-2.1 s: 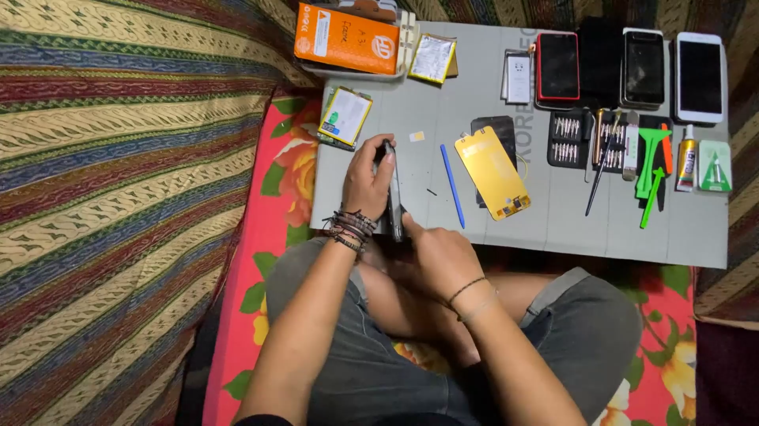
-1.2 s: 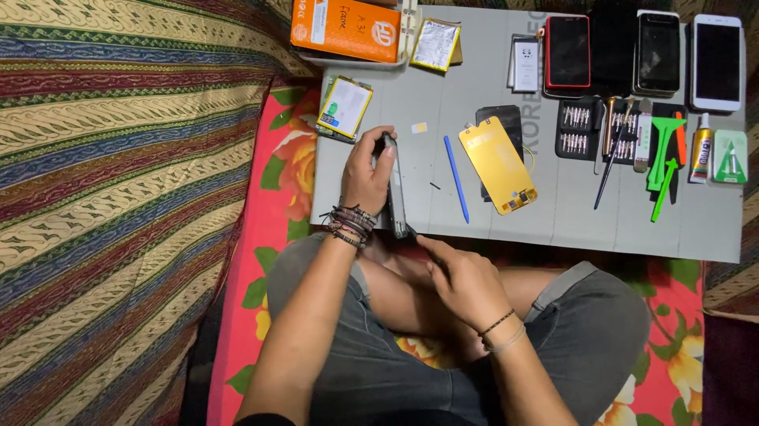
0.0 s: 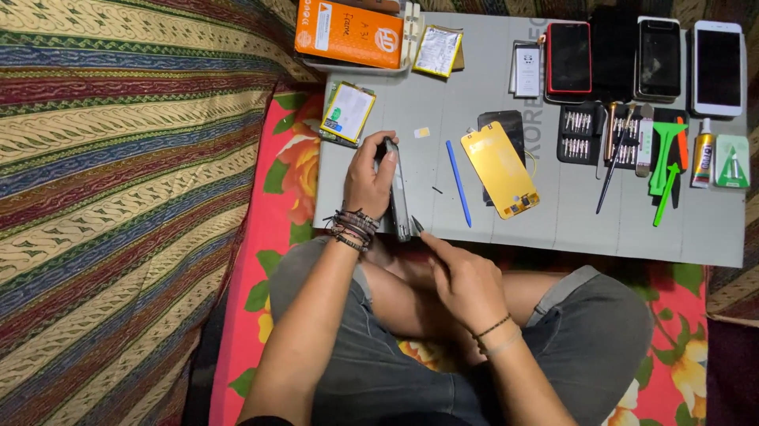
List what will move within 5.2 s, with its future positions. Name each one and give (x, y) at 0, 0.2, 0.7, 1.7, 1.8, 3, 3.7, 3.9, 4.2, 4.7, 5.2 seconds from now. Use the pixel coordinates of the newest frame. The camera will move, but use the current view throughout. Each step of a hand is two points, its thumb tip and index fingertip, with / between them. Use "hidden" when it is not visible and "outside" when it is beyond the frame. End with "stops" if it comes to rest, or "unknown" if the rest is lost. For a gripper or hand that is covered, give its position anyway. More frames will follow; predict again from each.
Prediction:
black pry tool: (420, 228) (414, 231) (413, 224) (414, 224) (414, 221) (415, 221) (412, 208) (414, 218) (412, 207) stops
right hand: (438, 264)/(426, 237) (433, 266)/(422, 239) (430, 256)/(420, 232) (429, 256)/(420, 233) (430, 251)/(421, 226) (434, 252)/(424, 231) (433, 238)/(423, 217) (433, 245)/(419, 224) (430, 237)/(420, 215) stops

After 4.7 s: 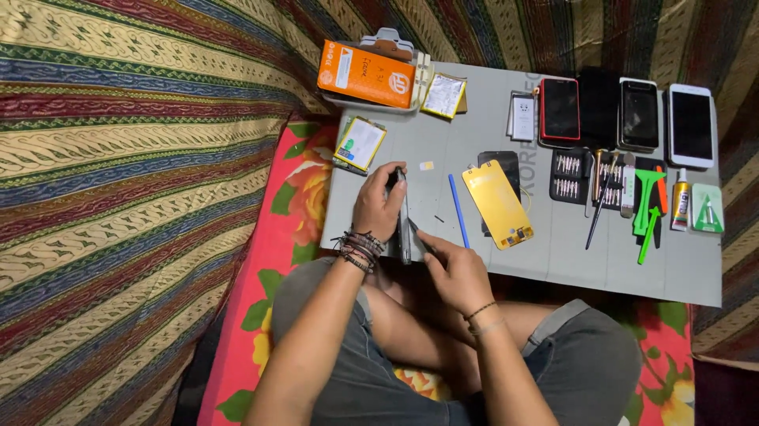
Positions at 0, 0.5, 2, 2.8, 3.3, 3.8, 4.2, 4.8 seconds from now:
right hand: (432, 260)/(422, 238) (434, 259)/(423, 237) (438, 266)/(423, 245) (435, 261)/(418, 239) (435, 248)/(419, 230) stops

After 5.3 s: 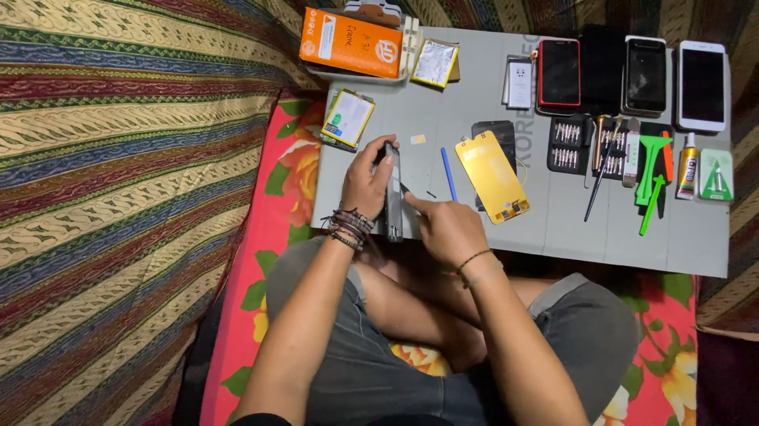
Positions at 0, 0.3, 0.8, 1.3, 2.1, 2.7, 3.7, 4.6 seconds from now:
black pry tool: (406, 192) (408, 212) (412, 204) (408, 206) (415, 198) (408, 199) (423, 193) (406, 204)
right hand: (429, 221)/(414, 202) (428, 242)/(416, 221) (436, 236)/(421, 210) (426, 239)/(416, 215) (428, 229)/(418, 203) (424, 231)/(415, 209) (434, 225)/(428, 197) (419, 237)/(411, 211)

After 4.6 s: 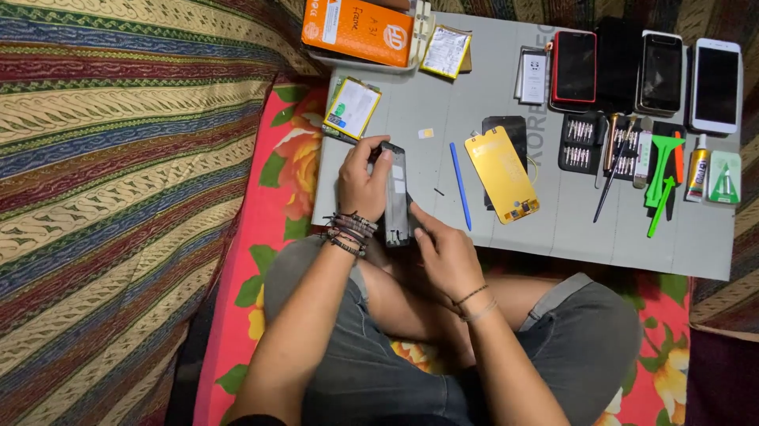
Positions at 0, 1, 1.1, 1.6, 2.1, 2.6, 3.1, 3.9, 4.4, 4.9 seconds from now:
black pry tool: (410, 201) (407, 198) (405, 196) (406, 192) (409, 200) (413, 199) (413, 203) (409, 199) (408, 180) (409, 184)
right hand: (423, 236)/(415, 208) (428, 240)/(414, 203) (423, 240)/(410, 203) (420, 227)/(413, 198) (422, 231)/(414, 204) (427, 221)/(417, 200) (426, 228)/(417, 206) (420, 231)/(412, 203) (420, 217)/(411, 185) (425, 220)/(415, 192)

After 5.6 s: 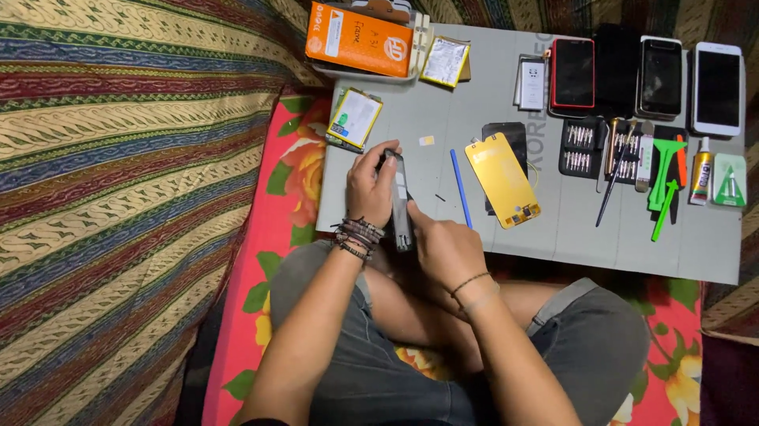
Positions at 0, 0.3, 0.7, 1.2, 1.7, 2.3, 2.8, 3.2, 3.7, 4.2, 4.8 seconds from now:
black pry tool: (409, 198) (410, 201) (407, 189) (407, 178) (406, 170) (407, 174) (406, 168) (407, 169) (406, 163) (416, 198) (413, 199)
right hand: (424, 234)/(413, 207) (425, 236)/(414, 209) (421, 226)/(411, 196) (426, 212)/(414, 187) (422, 203)/(412, 182) (420, 205)/(411, 185) (419, 200)/(410, 177) (421, 202)/(410, 176) (418, 196)/(411, 170) (434, 225)/(421, 204) (427, 233)/(418, 205)

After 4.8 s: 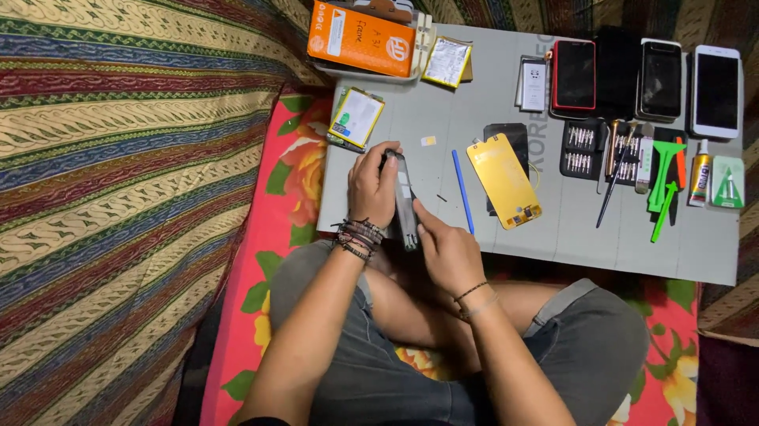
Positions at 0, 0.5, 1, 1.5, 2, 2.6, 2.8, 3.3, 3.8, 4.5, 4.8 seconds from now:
black pry tool: (414, 198) (415, 201) (416, 206) (415, 205) (416, 214) (415, 208) (416, 208) (413, 210) (409, 209) (408, 198) (409, 209)
right hand: (428, 232)/(419, 204) (431, 237)/(422, 209) (432, 239)/(422, 212) (432, 239)/(420, 214) (428, 249)/(418, 220) (434, 246)/(419, 216) (433, 245)/(421, 216) (425, 243)/(416, 215) (423, 244)/(414, 218) (428, 231)/(415, 206) (425, 244)/(415, 218)

